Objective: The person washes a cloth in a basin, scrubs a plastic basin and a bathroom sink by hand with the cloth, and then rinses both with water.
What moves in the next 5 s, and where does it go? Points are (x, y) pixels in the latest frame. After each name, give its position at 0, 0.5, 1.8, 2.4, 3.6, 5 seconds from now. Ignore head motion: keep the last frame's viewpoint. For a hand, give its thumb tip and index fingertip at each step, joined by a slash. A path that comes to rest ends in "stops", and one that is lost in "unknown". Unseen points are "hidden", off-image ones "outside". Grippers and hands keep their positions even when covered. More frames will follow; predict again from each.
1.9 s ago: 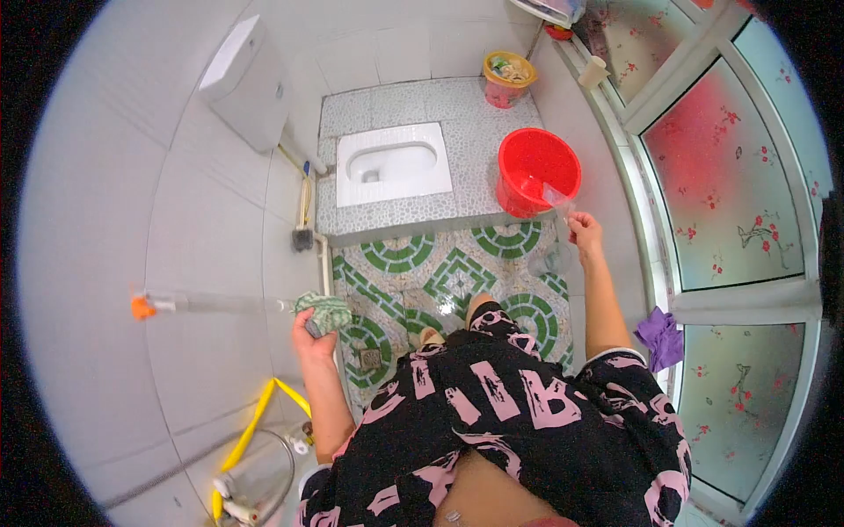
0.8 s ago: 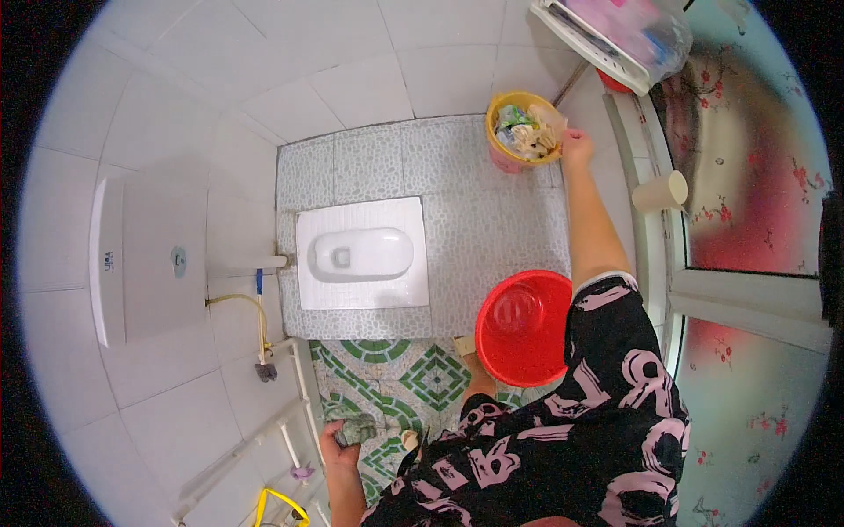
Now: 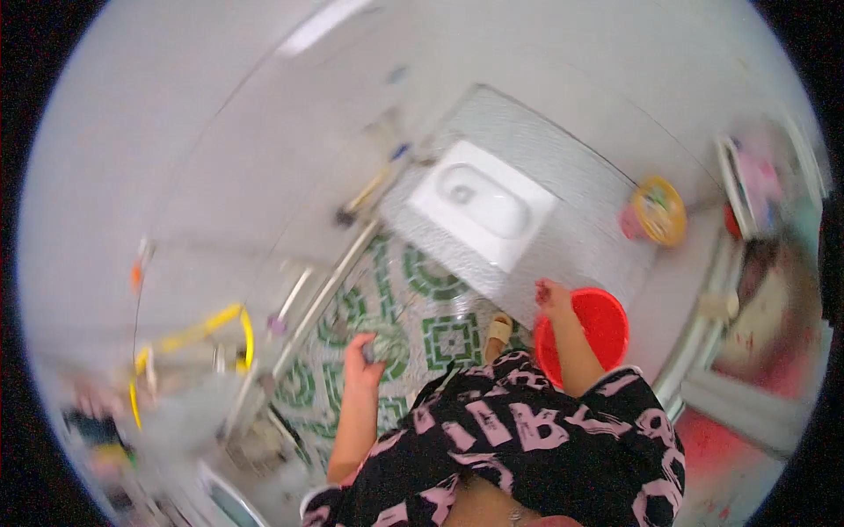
green striped cloth: (384, 340) (290, 488) outside outside (252, 526) outside
gray scouring cloth: (368, 352) (293, 500) outside outside outside outside
left hand: (371, 336)/(373, 330) (283, 494)/(283, 490) outside outside outside outside
right hand: (546, 281)/(542, 280) (369, 314)/(369, 315) (212, 502)/(215, 502) (201, 504)/(198, 502) (198, 483)/(194, 480) (199, 465)/(198, 462)

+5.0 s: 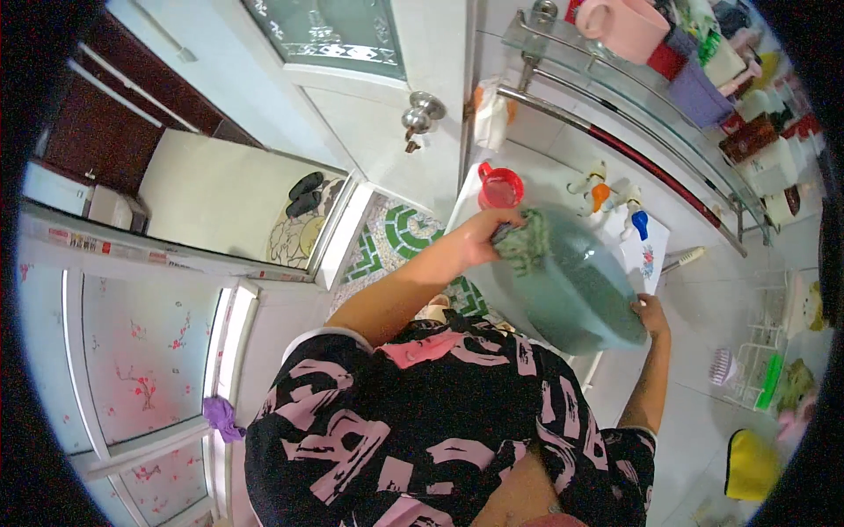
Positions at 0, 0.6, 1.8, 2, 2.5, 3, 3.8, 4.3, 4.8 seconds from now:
green striped cloth: (526, 241) (513, 242) hidden hidden (556, 274) (568, 255) (574, 274) (542, 262) (538, 276)
gray scouring cloth: (501, 235) (501, 245) (547, 284) (552, 286) (570, 255) hidden hidden (616, 270) (610, 242)
left hand: (521, 221)/(533, 217) (513, 236)/(517, 222) (508, 252)/(498, 235) (512, 269)/(508, 261) (502, 255)/(499, 240) (563, 254)/(561, 244) (592, 251)/(589, 255) (550, 238)/(551, 250) (540, 273)/(542, 268)
right hand: (634, 306)/(636, 301) (638, 293)/(650, 283) (558, 291)/(553, 277) (558, 296)/(554, 281) (585, 259)/(596, 258) (579, 254)/(579, 249) (583, 255)/(575, 257) (627, 261)/(618, 269) (623, 227)/(618, 247)

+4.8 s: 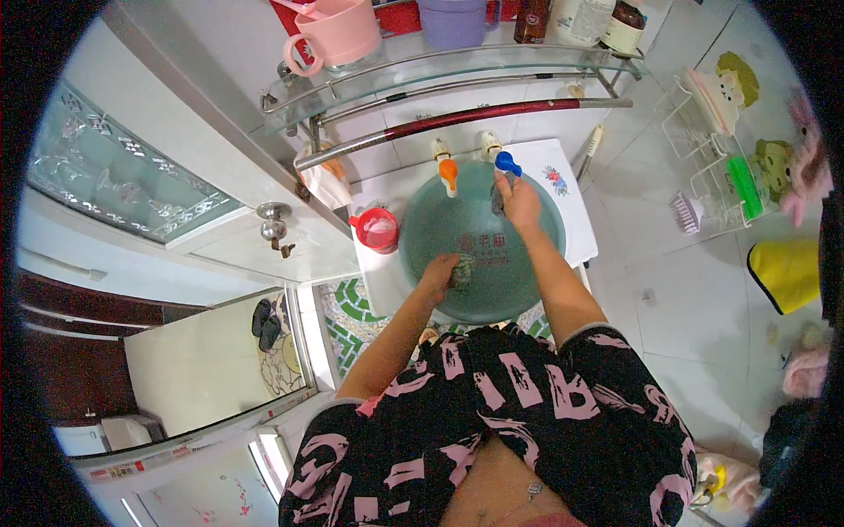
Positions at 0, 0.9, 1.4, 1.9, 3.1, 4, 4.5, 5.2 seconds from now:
gray scouring cloth: (498, 196) (494, 185) (496, 184) (540, 176) (490, 161) (506, 171) (525, 208) (435, 180)
left hand: (462, 267)/(462, 260) (467, 260)/(466, 256) (464, 265)/(466, 260) (469, 262)/(467, 257) (463, 260)/(468, 263) (429, 286)/(420, 289) (429, 292)/(422, 292) (436, 291)/(425, 292)
right hand: (498, 176)/(511, 193) (495, 185)/(503, 189) (498, 179)/(512, 191) (526, 191)/(532, 197) (497, 157)/(511, 155) (512, 170)/(512, 155) (527, 212)/(532, 206) (441, 156)/(448, 150)

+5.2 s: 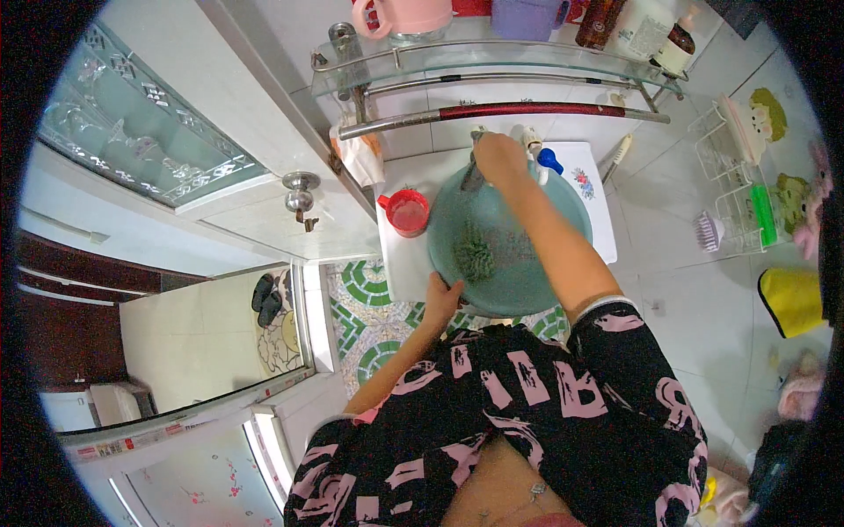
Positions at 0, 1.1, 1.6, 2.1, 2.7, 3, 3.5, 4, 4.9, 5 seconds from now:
green striped cloth: (473, 253) (473, 253) (473, 253) (473, 253) (506, 223) (520, 211) (448, 261) (509, 170) (457, 219) (446, 226)
gray scouring cloth: (473, 169) (498, 190) (560, 182) (495, 293) (475, 206) (466, 230) (446, 279) hidden hidden hidden
left hand: (460, 280)/(448, 280) (455, 281)/(444, 281) (454, 277)/(448, 276) (454, 273)/(449, 273) (449, 277)/(446, 277) (450, 280)/(445, 277) (462, 281)/(455, 270) (461, 287)/(451, 275) (460, 299)/(458, 269) (460, 299)/(460, 270)
right hand: (483, 145)/(489, 140) (493, 193)/(496, 185) (561, 189)/(554, 178) (504, 298)/(502, 293) (479, 221)/(474, 213) (530, 224)/(528, 218) (461, 281)/(446, 259) (515, 194)/(510, 178) (448, 223)/(459, 214) (440, 235)/(452, 220)

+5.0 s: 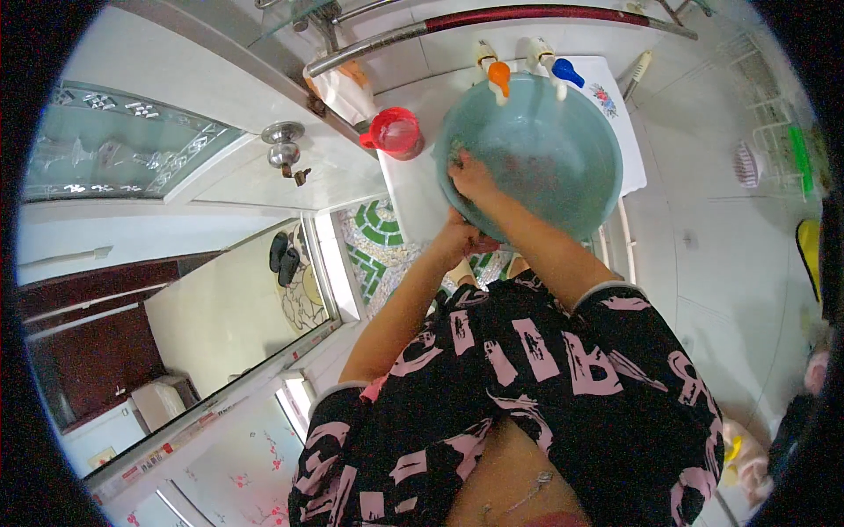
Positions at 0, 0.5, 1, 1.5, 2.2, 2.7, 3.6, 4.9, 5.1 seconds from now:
green striped cloth: (456, 154) (561, 217) (528, 187) (497, 161) (506, 158) (514, 156) (536, 186) stops
gray scouring cloth: hidden hidden hidden (466, 162) (490, 166) (510, 170) (519, 199) stops
left hand: (480, 235)/(477, 202) (485, 223)/(483, 200) (475, 210)/(465, 207) (481, 180)/(454, 166) (542, 135)/(539, 129) (486, 122)/(495, 124) (558, 128)/(555, 114) (539, 139)/(537, 139) (520, 125)/(522, 120)
right hand: (450, 165)/(462, 148) (560, 222)/(566, 220) (524, 151)/(523, 138) (502, 163)/(500, 159) (530, 126)/(516, 135) (536, 133)/(522, 130) (601, 105)/(567, 93) (550, 147)/(537, 108) (574, 147)/(554, 124)

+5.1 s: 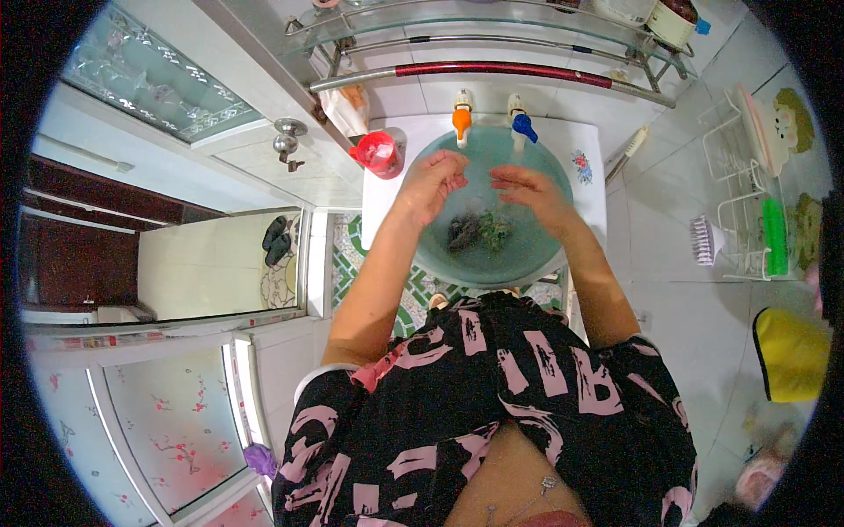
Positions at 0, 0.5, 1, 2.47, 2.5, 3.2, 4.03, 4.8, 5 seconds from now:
left hand: (459, 163)/(463, 159) (433, 121)/(435, 129) (444, 127)/(440, 133) (464, 150)/(473, 144) (463, 153)/(471, 146) (483, 207)/(479, 200) (475, 227)/(471, 224) (467, 239)/(463, 222) (470, 244)/(466, 223)
right hand: (510, 193)/(499, 170) (523, 208)/(519, 202) (495, 161)/(492, 151) (539, 149)/(536, 146) (548, 147)/(544, 144) (648, 182)/(642, 177) (617, 287)/(609, 254) (485, 204)/(492, 192) (490, 224)/(489, 210)

